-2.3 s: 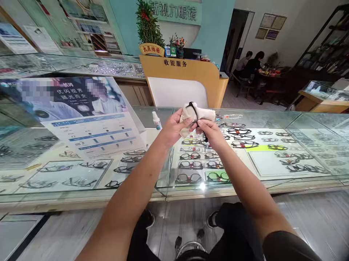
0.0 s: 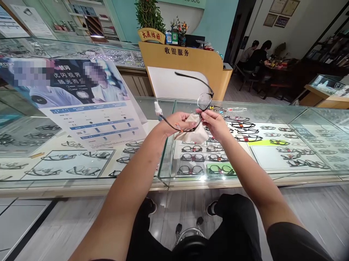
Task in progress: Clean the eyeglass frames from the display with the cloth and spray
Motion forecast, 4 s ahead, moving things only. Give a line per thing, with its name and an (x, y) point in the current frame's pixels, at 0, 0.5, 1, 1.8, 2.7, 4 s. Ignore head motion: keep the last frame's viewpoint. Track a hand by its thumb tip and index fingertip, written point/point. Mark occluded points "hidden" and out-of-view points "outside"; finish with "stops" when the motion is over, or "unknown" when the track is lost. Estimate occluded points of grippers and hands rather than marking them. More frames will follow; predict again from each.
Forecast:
black half-rim eyeglasses: (200, 112) (204, 109) (204, 109) (203, 109) (204, 109) (211, 106)
cream cleaning cloth: (194, 130) (198, 128) (199, 128) (201, 127) (201, 126) hidden
left hand: (201, 126)/(198, 125) (198, 120)/(199, 122) unknown
right hand: (201, 113)/(201, 120) (206, 110)/(203, 113) (206, 110)/(204, 114) (204, 111)/(204, 116) (205, 110)/(203, 113) (210, 108)/(206, 107)

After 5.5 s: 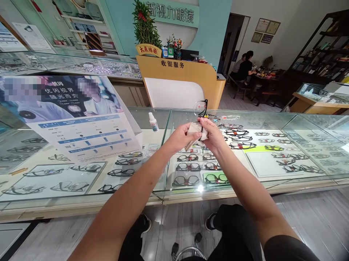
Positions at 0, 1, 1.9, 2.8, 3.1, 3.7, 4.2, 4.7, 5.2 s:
black half-rim eyeglasses: (200, 119) (200, 119) (199, 119) (200, 119) (199, 120) (196, 119) (197, 123) (200, 125) (196, 126)
cream cleaning cloth: (195, 133) (195, 134) (196, 135) (196, 132) (196, 134) (191, 133) (188, 133) (184, 123) (185, 124)
left hand: (205, 136)/(201, 130) (201, 127)/(199, 129) (203, 127)/(199, 128) (203, 130)/(200, 126) (196, 121)/(195, 127) (193, 118)/(186, 128) (188, 118)/(190, 126) (180, 110)/(182, 115) (182, 113)/(185, 120)
right hand: (200, 118)/(199, 121) (200, 116)/(199, 122) (199, 118)/(197, 122) (201, 117)/(198, 120) (199, 119)/(196, 121) (197, 123)/(193, 122) (201, 120)/(197, 121) (197, 121)/(198, 123) (195, 125)/(196, 127)

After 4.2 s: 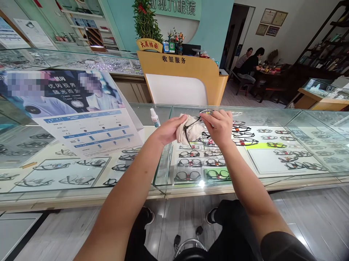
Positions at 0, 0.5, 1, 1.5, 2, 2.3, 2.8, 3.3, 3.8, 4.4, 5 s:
black half-rim eyeglasses: (198, 119) (201, 121) (198, 122) (195, 124) (195, 127) (196, 124) (195, 125) (194, 125) (202, 117) (222, 110) (211, 115)
cream cleaning cloth: (189, 129) (186, 119) (186, 120) (188, 122) (186, 128) (186, 125) (187, 125) (185, 126) (179, 125) (183, 138) (183, 138)
left hand: (190, 114)/(191, 122) (182, 106)/(184, 111) (184, 109)/(187, 116) (193, 120)/(190, 119) (195, 124)/(188, 123) (191, 114)/(185, 121) (193, 117)/(184, 122) (196, 124)/(188, 121) (182, 108)/(181, 115) (182, 119)/(179, 114) (200, 126)/(200, 121)
right hand: (202, 116)/(199, 117) (199, 117)/(200, 119) (197, 121)/(197, 123) (193, 125)/(194, 127) (192, 128)/(200, 133) (194, 125)/(198, 129) (191, 125)/(197, 130) (193, 125)/(194, 128) (201, 116)/(204, 121) (224, 105)/(224, 112) (214, 107)/(215, 117)

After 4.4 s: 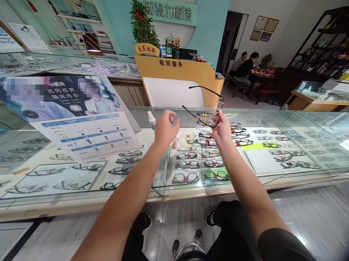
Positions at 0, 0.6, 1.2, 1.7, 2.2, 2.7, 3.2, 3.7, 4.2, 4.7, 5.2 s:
black half-rim eyeglasses: (218, 112) (206, 117) (194, 104) (192, 111) (190, 110) (193, 109) (193, 109) (193, 109) (187, 109) stops
left hand: (179, 121)/(176, 116) (196, 128)/(196, 123) (174, 112)/(174, 110) (171, 110)/(171, 109) (165, 108)/(163, 108) (171, 110)/(170, 106) (185, 117)/(172, 106) (185, 117)/(172, 105) (183, 116)/(165, 105) stops
right hand: (218, 107)/(219, 114) (209, 109)/(210, 119) (220, 110)/(218, 110) (213, 111)/(211, 107) (211, 114)/(209, 108) (215, 113)/(214, 110) (215, 112)/(214, 111) (214, 113)/(214, 111) (201, 119)/(207, 105) (199, 118)/(204, 107) (199, 117)/(204, 108)

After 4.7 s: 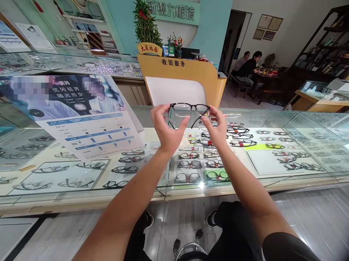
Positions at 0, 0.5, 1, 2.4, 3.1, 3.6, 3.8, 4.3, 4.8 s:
left hand: (188, 117)/(169, 106) (187, 117)/(169, 106) (189, 116)/(176, 108) (186, 115)/(169, 102) (184, 114)/(167, 104) (188, 118)/(169, 106) (188, 118)/(170, 106) (186, 114)/(167, 105) (188, 119)/(170, 107)
right hand: (203, 118)/(208, 107) (203, 117)/(208, 108) (205, 116)/(214, 105) (203, 119)/(210, 103) (202, 122)/(207, 103) (202, 119)/(205, 107) (203, 119)/(206, 107) (204, 121)/(208, 105) (212, 112)/(209, 107)

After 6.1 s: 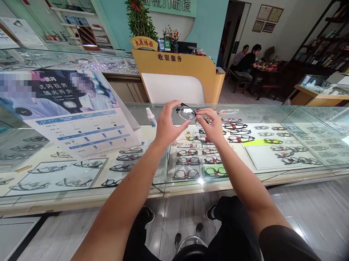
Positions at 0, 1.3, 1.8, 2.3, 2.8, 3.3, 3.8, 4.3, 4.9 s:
black half-rim eyeglasses: (194, 114) (204, 111) (233, 108) (230, 114) (228, 115) (227, 115) (226, 119) stops
clear pale-framed eyeglasses: (230, 112) (230, 112) hidden hidden hidden hidden (229, 110) (227, 111) (215, 101)
left hand: (190, 121)/(182, 104) (184, 120)/(179, 108) (181, 123)/(182, 121) (181, 123)/(181, 125) stops
right hand: (196, 115)/(196, 117) (203, 111)/(203, 112) (237, 104)/(238, 106) (237, 105)/(238, 108) (235, 104)/(235, 108) (233, 105)/(235, 107) (240, 95)/(239, 96) (236, 96)/(235, 99) (222, 85)/(222, 89)

